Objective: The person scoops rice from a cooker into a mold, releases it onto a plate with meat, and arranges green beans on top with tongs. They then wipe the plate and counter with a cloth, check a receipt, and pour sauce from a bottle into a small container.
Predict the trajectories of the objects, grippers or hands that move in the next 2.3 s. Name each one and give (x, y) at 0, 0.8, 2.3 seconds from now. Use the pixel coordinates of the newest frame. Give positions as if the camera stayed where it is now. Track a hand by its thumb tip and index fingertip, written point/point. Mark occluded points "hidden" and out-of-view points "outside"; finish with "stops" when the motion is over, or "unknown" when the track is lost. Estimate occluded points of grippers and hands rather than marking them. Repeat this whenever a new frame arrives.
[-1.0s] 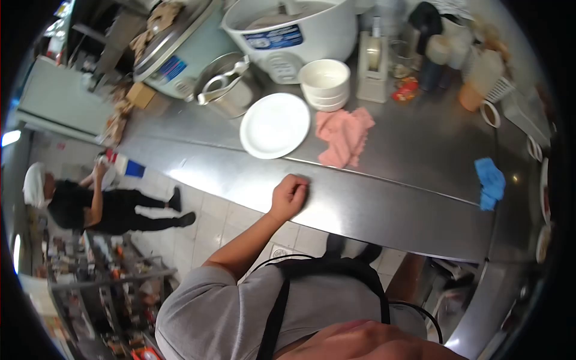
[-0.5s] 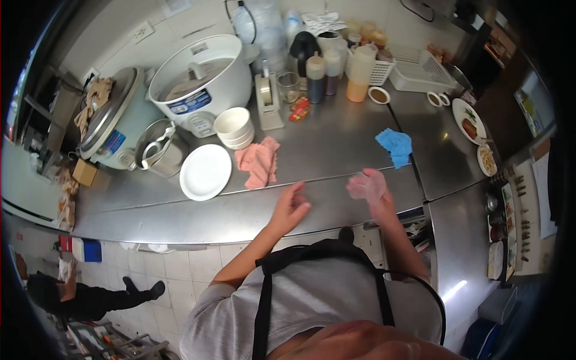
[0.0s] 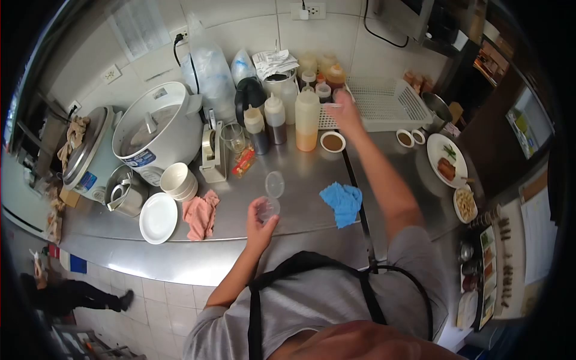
small clear plastic sauce cup with hinged lid: (267, 209) (242, 248) (208, 242)
squeeze bottle of red-orange sauce: (335, 78) (345, 54) (245, 219)
left hand: (277, 217)/(264, 199) (254, 250)/(233, 242) (215, 252)/(199, 236)
right hand: (324, 107)/(336, 95) (342, 40)/(354, 25) (256, 216)/(222, 213)

